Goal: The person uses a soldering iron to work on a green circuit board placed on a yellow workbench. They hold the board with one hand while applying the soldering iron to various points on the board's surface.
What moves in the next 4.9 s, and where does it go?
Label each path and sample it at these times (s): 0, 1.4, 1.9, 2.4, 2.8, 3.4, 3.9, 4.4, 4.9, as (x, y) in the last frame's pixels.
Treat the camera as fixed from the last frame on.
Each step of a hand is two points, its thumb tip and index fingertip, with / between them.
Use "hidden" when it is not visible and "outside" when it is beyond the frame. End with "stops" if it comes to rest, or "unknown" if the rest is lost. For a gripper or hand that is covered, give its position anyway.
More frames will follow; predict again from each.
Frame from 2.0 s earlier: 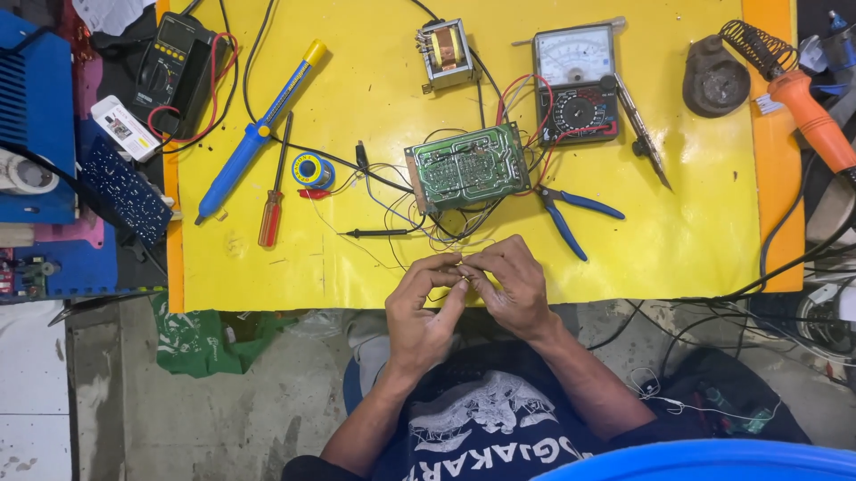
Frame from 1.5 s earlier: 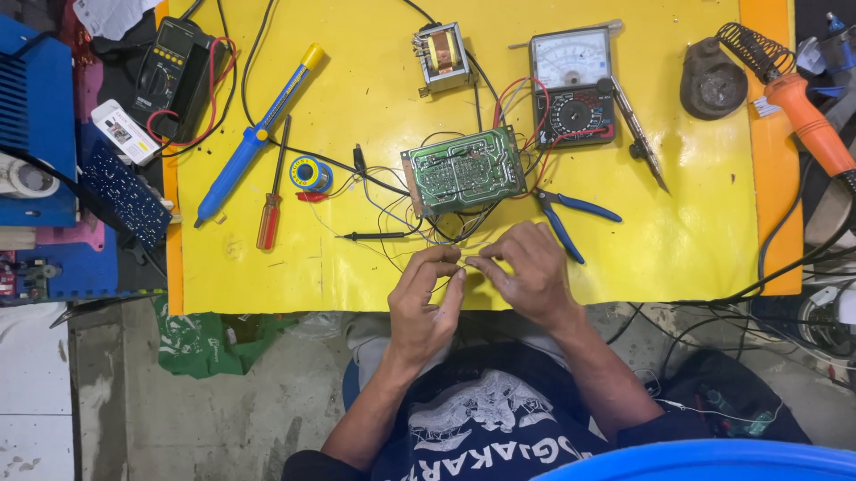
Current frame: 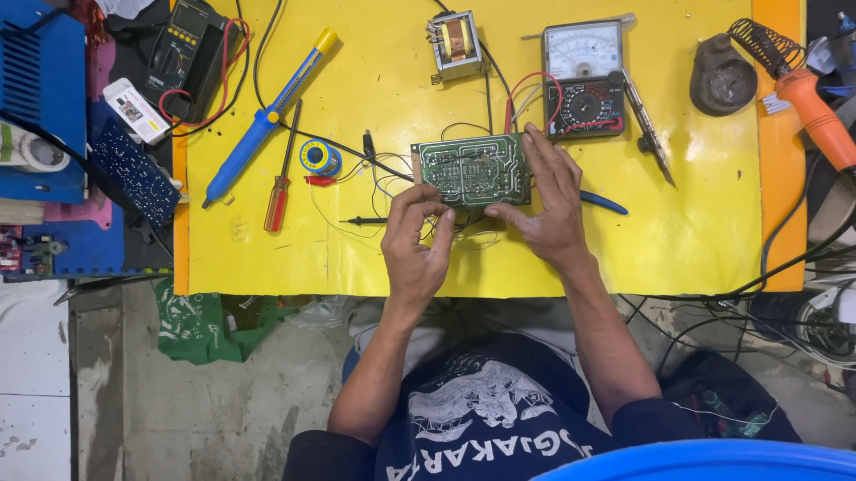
orange-handled soldering iron: (807, 103) (757, 191) (473, 197) (474, 197) (473, 201) (548, 243) (530, 264) (526, 262) (524, 260)
left hand: (448, 211)/(445, 209) (460, 224)/(454, 220) (456, 234)/(452, 234) (440, 233)/(442, 233) (444, 228)/(442, 230) (452, 226)/(446, 232) stops
right hand: (482, 209)/(523, 139) (757, 192)/(769, 189) (465, 211)/(461, 206) (459, 211)/(465, 206) (458, 215)/(463, 209) (549, 259)/(565, 237) (534, 278)/(540, 269) (531, 276)/(536, 266) (529, 276)/(534, 263)

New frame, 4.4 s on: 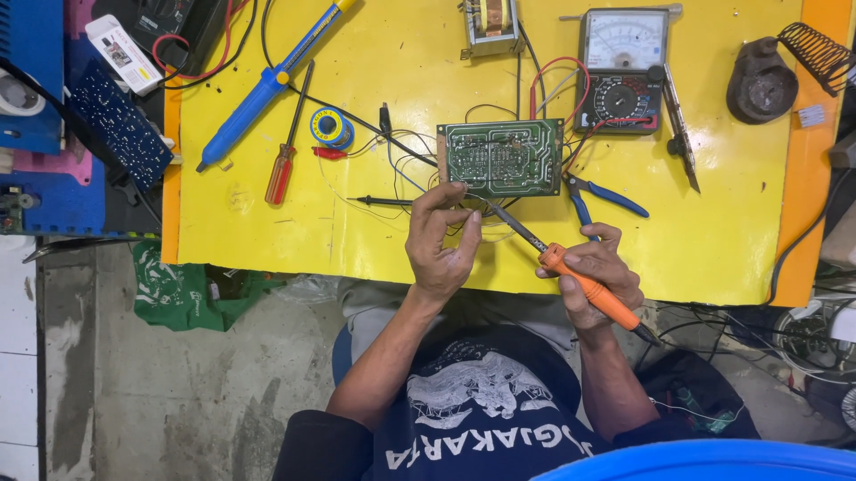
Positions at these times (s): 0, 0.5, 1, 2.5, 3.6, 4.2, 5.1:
orange-handled soldering iron: (560, 263) (559, 262) (559, 262) (523, 179) (548, 171) (615, 219) (618, 231)
left hand: (478, 213)/(473, 221) (478, 214)/(472, 222) (478, 212)/(472, 220) (459, 217)/(461, 215) (470, 203)/(472, 195) (476, 191)/(474, 186) (481, 178)/(477, 173)
right hand: (558, 277)/(562, 266) (556, 276)/(561, 263) (558, 276)/(561, 263) (481, 208)/(512, 180) (508, 201)/(543, 170) (609, 239)/(625, 216) (604, 235)/(624, 228)

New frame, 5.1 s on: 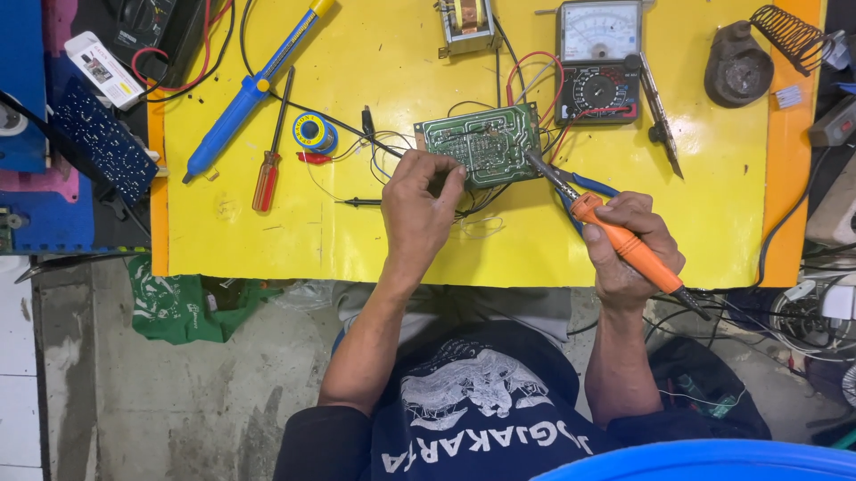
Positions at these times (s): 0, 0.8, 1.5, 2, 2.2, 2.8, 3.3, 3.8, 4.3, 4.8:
orange-handled soldering iron: (598, 218) (563, 238) (550, 243) (560, 247) (553, 245) (551, 244) (553, 244) (549, 148) (550, 152) (509, 167)
left hand: (460, 173)/(456, 168) (459, 186)/(457, 183) (462, 186)/(459, 183) (458, 187)/(456, 186) (459, 187)/(457, 186) (460, 187)/(458, 184) (462, 187)/(460, 184) (440, 178)/(443, 170) (486, 184)/(482, 183) (485, 187)/(482, 184)
right hand: (585, 223)/(603, 215) (550, 242)/(556, 234) (537, 244)/(544, 234) (547, 251)/(554, 240) (543, 248)/(550, 240) (540, 245)/(547, 237) (542, 247)/(549, 238) (520, 176)/(539, 144) (517, 178)/(541, 151) (493, 182)/(502, 164)

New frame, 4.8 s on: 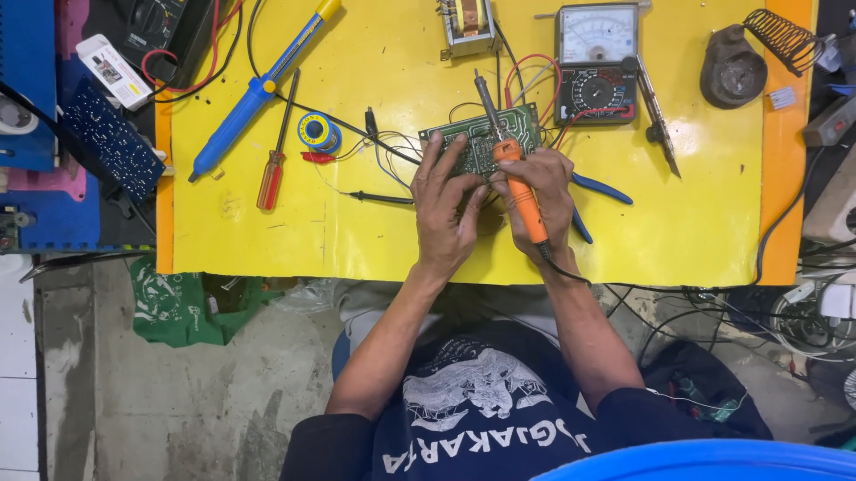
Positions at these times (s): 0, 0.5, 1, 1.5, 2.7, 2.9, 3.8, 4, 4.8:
orange-handled soldering iron: (512, 164) (540, 160) (545, 169) (547, 169) (573, 245) (565, 243) (558, 241) (559, 241) (778, 173)
right hand: (497, 180)/(505, 161) (509, 183)/(530, 160) (514, 192)/(533, 172) (518, 191)/(538, 170) (576, 263)/(563, 252) (569, 262)/(555, 253) (562, 257)/(549, 247) (563, 259)/(551, 249) (798, 183)/(786, 169)

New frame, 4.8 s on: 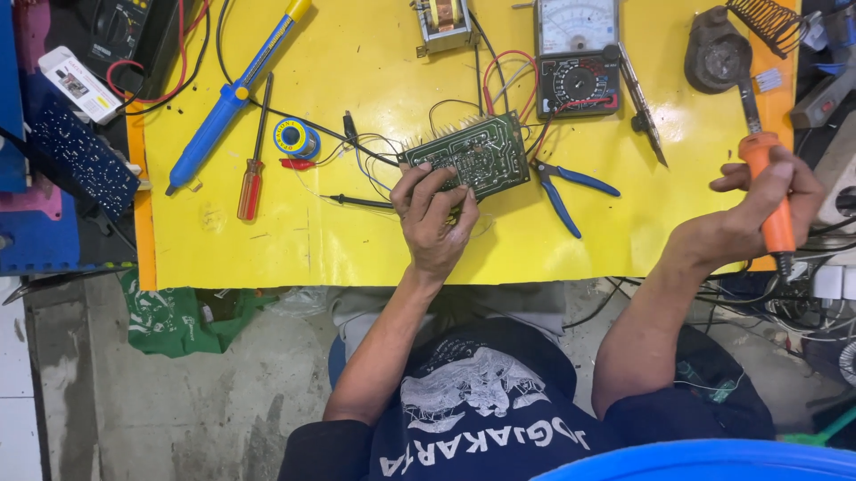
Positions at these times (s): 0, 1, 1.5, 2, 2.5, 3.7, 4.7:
orange-handled soldering iron: (762, 163) (791, 74) stops
left hand: (468, 186)/(463, 194) (473, 189)/(468, 191) (465, 192)/(462, 188) (442, 190)/(437, 189) (447, 198)/(445, 201) (420, 183)/(412, 187) (422, 167)/(419, 178)
right hand: (784, 170)/(772, 156) (541, 177)/(591, 98) (470, 202)/(473, 145) (468, 203)/(473, 149) (468, 205)/(472, 152) (469, 206)/(475, 149) (471, 197)/(474, 140)

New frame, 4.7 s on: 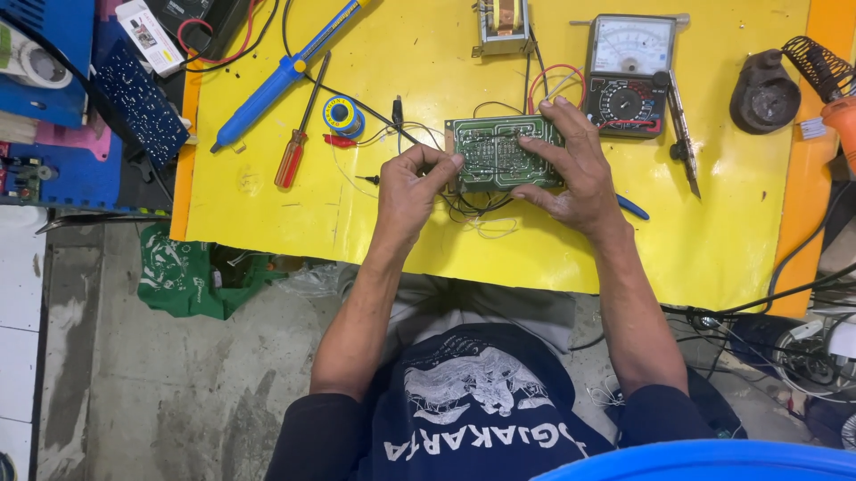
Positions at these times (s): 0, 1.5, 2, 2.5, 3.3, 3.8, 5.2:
left hand: (465, 158)/(460, 169) (459, 166)/(457, 172) (460, 165)/(456, 172) (459, 172)/(455, 176) (458, 188)/(450, 191) (454, 188)/(448, 192) (461, 196)/(438, 164)
right hand: (506, 196)/(518, 141) (502, 200)/(518, 147) (502, 200)/(518, 147) (502, 202)/(512, 158) (502, 204)/(506, 166) (481, 210)/(474, 191) (481, 204)/(471, 190)

